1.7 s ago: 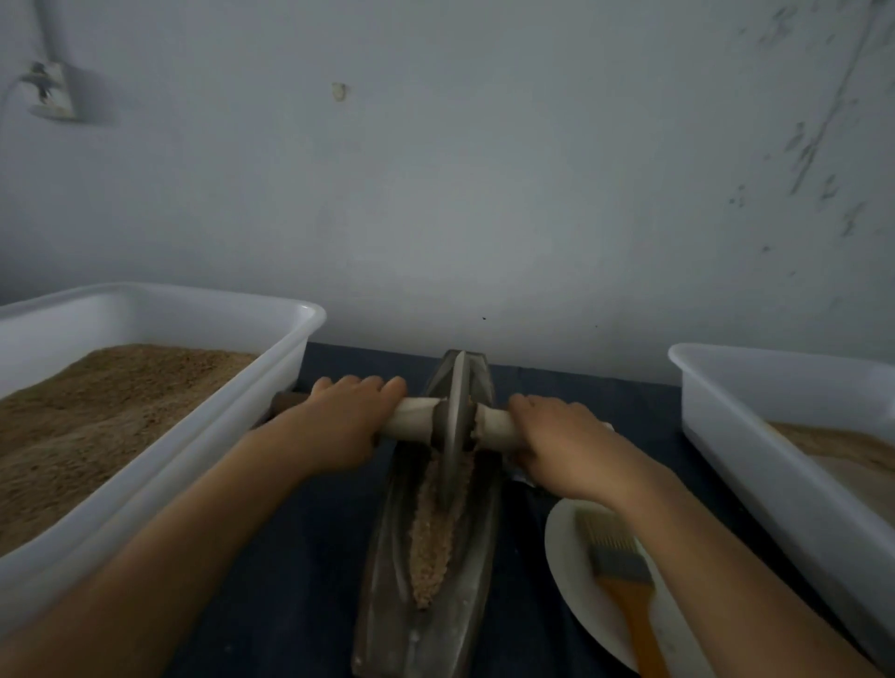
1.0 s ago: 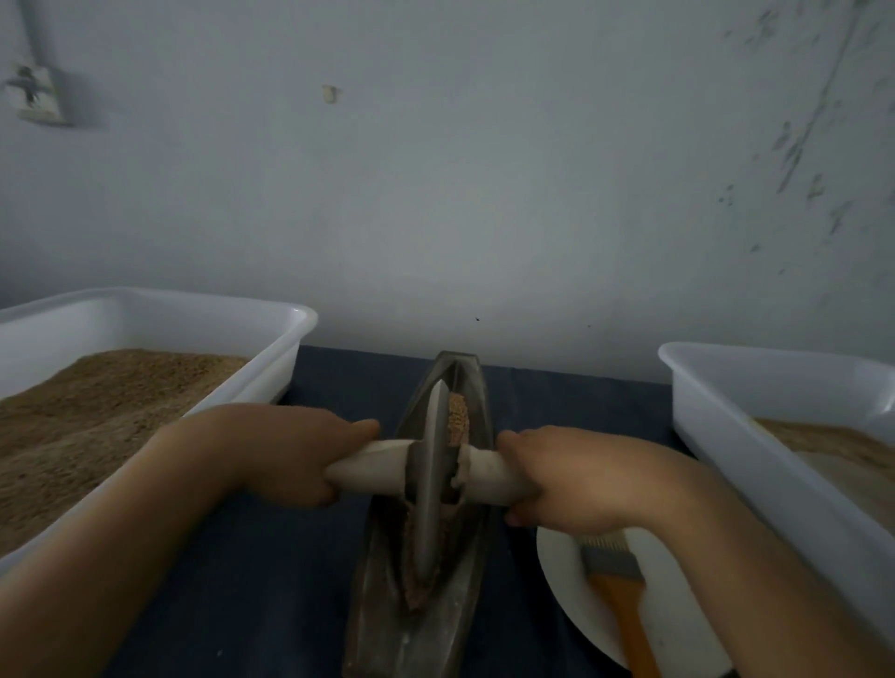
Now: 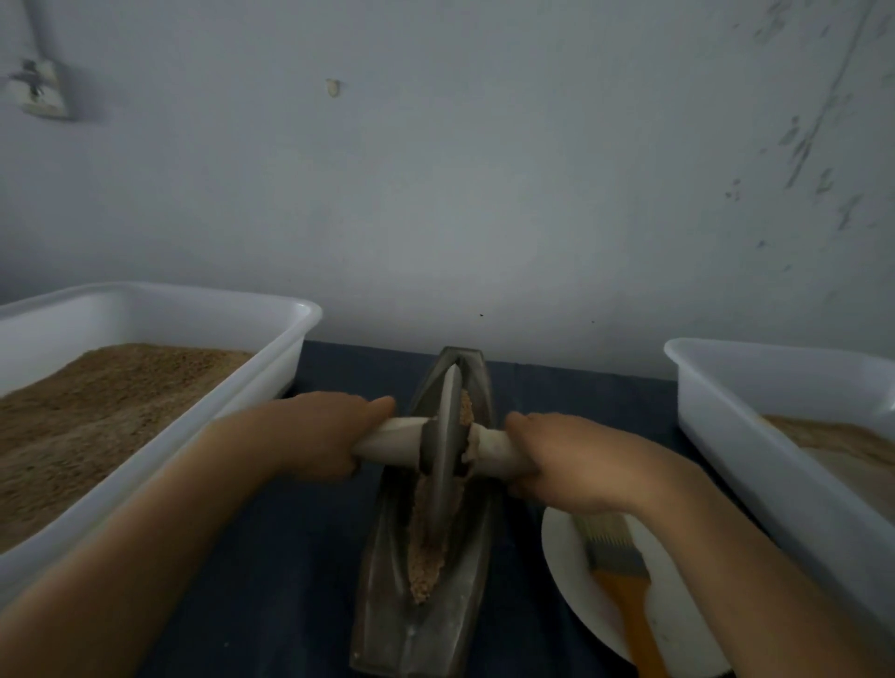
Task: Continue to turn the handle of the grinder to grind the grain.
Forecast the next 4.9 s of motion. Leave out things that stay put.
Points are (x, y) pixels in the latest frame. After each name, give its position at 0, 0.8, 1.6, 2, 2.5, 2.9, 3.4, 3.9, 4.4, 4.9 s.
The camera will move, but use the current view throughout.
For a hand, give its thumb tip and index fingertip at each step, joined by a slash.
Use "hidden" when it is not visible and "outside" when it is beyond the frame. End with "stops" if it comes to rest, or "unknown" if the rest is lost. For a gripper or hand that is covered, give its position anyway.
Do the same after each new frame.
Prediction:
metal grinding wheel with wrapped handle: (446, 446) (453, 400) (448, 434) (458, 404) (439, 463) (458, 399) (442, 462) (453, 413) (449, 441) (450, 426)
left hand: (375, 465)/(397, 431) (390, 409)/(409, 374) (376, 453)/(395, 422) (389, 409)/(410, 372) (358, 487)/(380, 454) (387, 405)/(410, 369) (363, 486)/(388, 452) (386, 415)/(401, 382) (380, 454)/(401, 418) (379, 436)/(395, 404)
right hand: (505, 477)/(503, 451) (515, 422)/(501, 395) (508, 458)/(502, 433) (516, 428)/(507, 405) (503, 503)/(505, 473) (515, 428)/(505, 399) (506, 502)/(503, 465) (510, 437)/(505, 409) (508, 466)/(500, 437) (505, 447)/(500, 420)

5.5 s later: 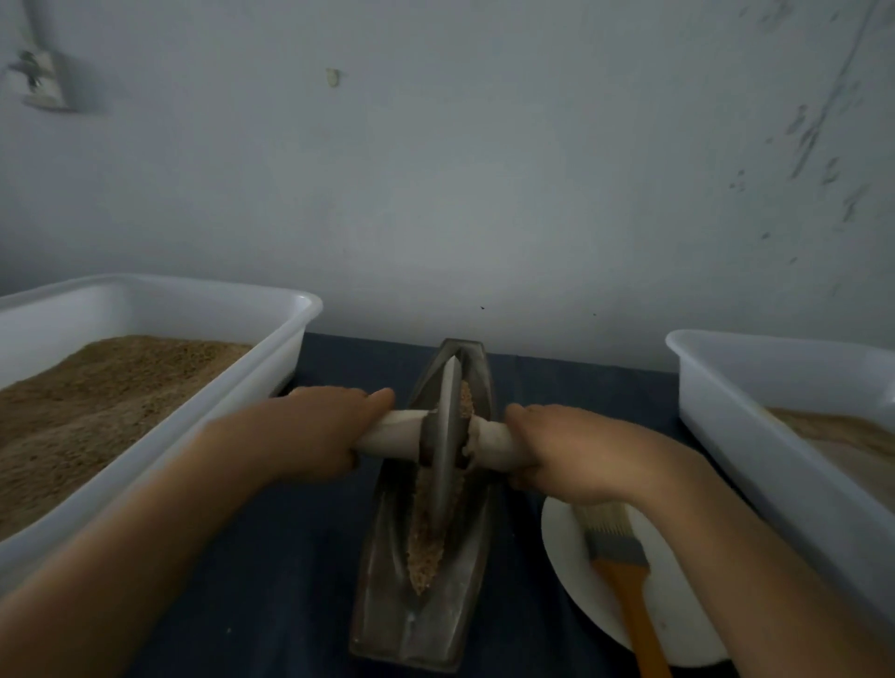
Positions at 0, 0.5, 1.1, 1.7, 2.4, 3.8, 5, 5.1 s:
metal grinding wheel with wrapped handle: (447, 439) (453, 415) (444, 449) (457, 396) (440, 462) (450, 419) (455, 408) (456, 396)
left hand: (374, 457)/(397, 418) (382, 423)/(400, 387) (367, 469)/(392, 435) (388, 401)/(407, 366) (353, 488)/(381, 455) (380, 429)/(399, 394) (386, 411)/(403, 374) (387, 403)/(409, 365)
right hand: (502, 470)/(503, 442) (509, 437)/(505, 414) (504, 482)/(501, 451) (515, 420)/(504, 391) (502, 504)/(513, 473) (507, 438)/(500, 412) (508, 432)/(504, 405) (513, 423)/(505, 397)

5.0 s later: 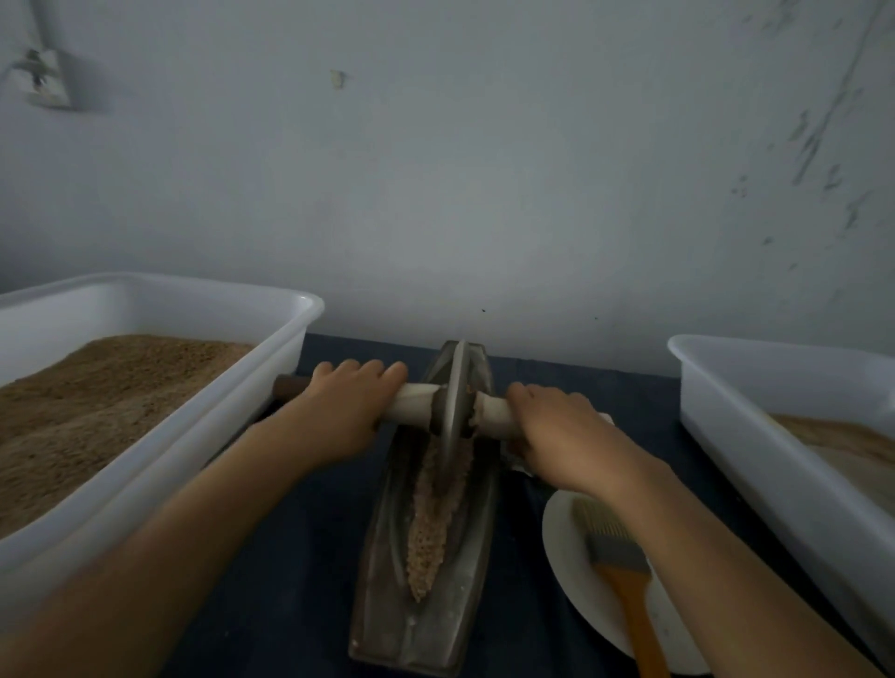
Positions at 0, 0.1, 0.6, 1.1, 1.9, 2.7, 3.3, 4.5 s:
metal grinding wheel with wrapped handle: (456, 411) (458, 399) (440, 457) (454, 411) (440, 460) (447, 442) (456, 407) (454, 409)
left hand: (387, 413)/(405, 375) (388, 405)/(410, 367) (357, 483)/(385, 446) (382, 417)/(400, 383) (357, 486)/(384, 452) (373, 461)/(396, 425) (386, 410)/(404, 375) (387, 411)/(403, 378)
right hand: (510, 435)/(505, 408) (514, 427)/(506, 400) (510, 490)/(503, 461) (508, 434)/(503, 406) (501, 504)/(507, 470) (509, 472)/(499, 440) (508, 430)/(506, 405) (510, 432)/(506, 407)

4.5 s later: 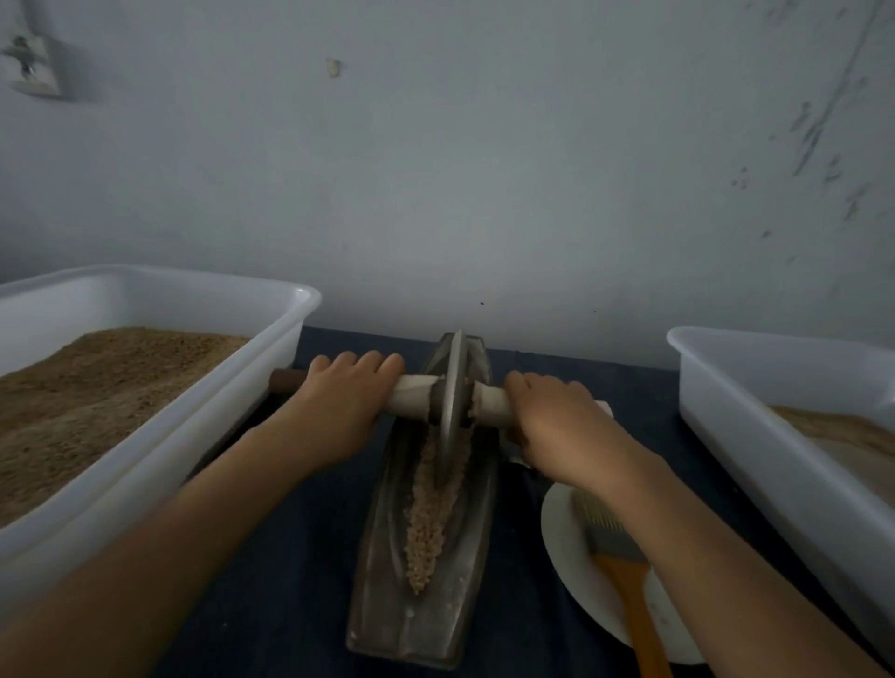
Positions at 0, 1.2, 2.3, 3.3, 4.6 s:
left hand: (385, 403)/(401, 370) (385, 398)/(407, 363) (388, 395)/(414, 356) (384, 398)/(408, 359) (381, 421)/(402, 381)

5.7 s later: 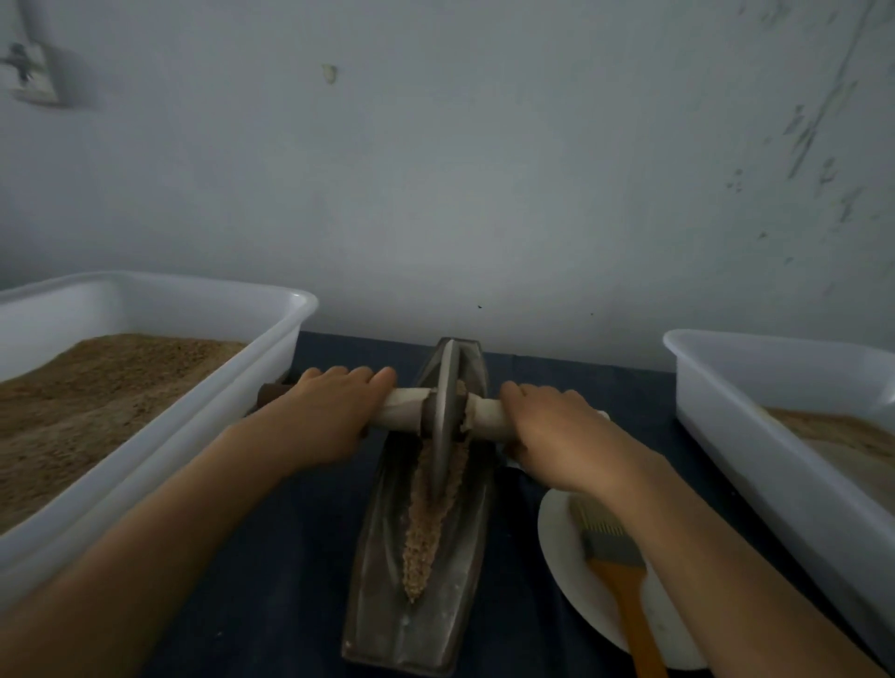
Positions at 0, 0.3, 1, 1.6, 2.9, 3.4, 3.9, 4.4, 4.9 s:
metal grinding wheel with wrapped handle: (445, 414) (432, 463) (446, 403) (428, 451) (445, 414) (441, 429) (441, 431) (448, 407) (434, 452)
left hand: (380, 420)/(399, 381) (350, 481)/(376, 446) (381, 410)/(397, 371) (356, 474)/(378, 445) (372, 420)/(393, 384) (370, 445)/(395, 405) (371, 444)/(390, 412) (381, 413)/(401, 373) (353, 473)/(377, 440)
right hand: (505, 436)/(498, 407) (499, 497)/(493, 456) (504, 425)/(497, 395) (501, 480)/(489, 445) (506, 440)/(498, 410) (506, 455)/(497, 430) (503, 462)/(498, 432) (504, 429)/(499, 403) (500, 495)/(496, 459)

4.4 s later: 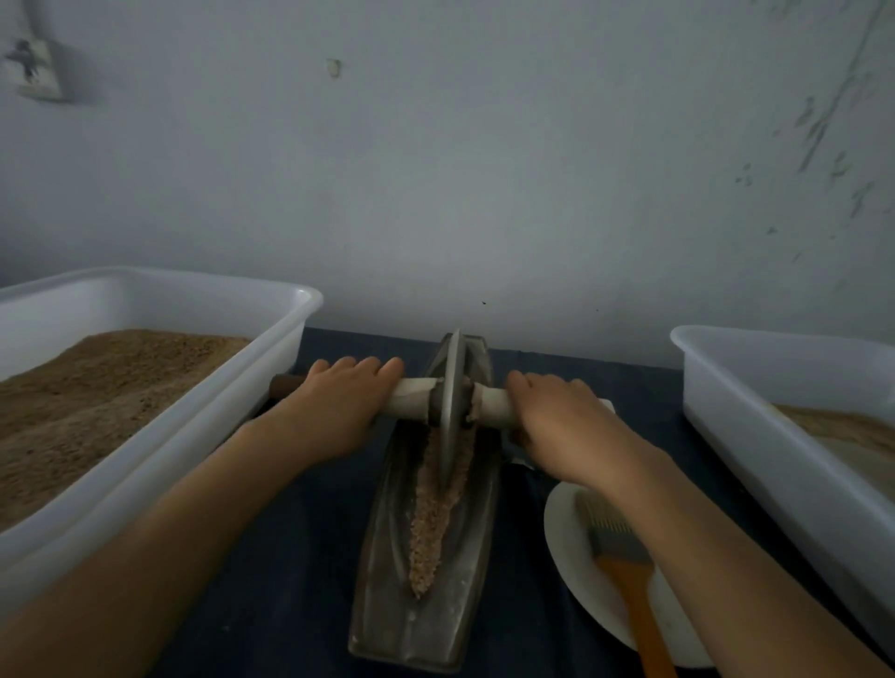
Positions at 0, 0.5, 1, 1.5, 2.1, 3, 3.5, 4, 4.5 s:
metal grinding wheel with wrapped handle: (453, 403) (440, 448) (458, 388) (440, 460) (455, 394) (457, 390) (448, 449) (454, 397) (451, 437)
left hand: (386, 409)/(406, 368) (358, 468)/(382, 436) (389, 393)/(413, 360) (347, 484)/(368, 457) (387, 400)/(404, 365) (388, 395)/(402, 345) (359, 468)/(368, 445) (391, 403)/(396, 372) (371, 452)/(384, 429)
right hand: (510, 425)/(505, 399) (506, 491)/(502, 455) (518, 416)/(508, 388) (507, 518)/(505, 485) (511, 418)/(508, 390) (515, 411)/(510, 385) (511, 499)/(516, 470) (509, 411)/(505, 381) (507, 482)/(507, 448)

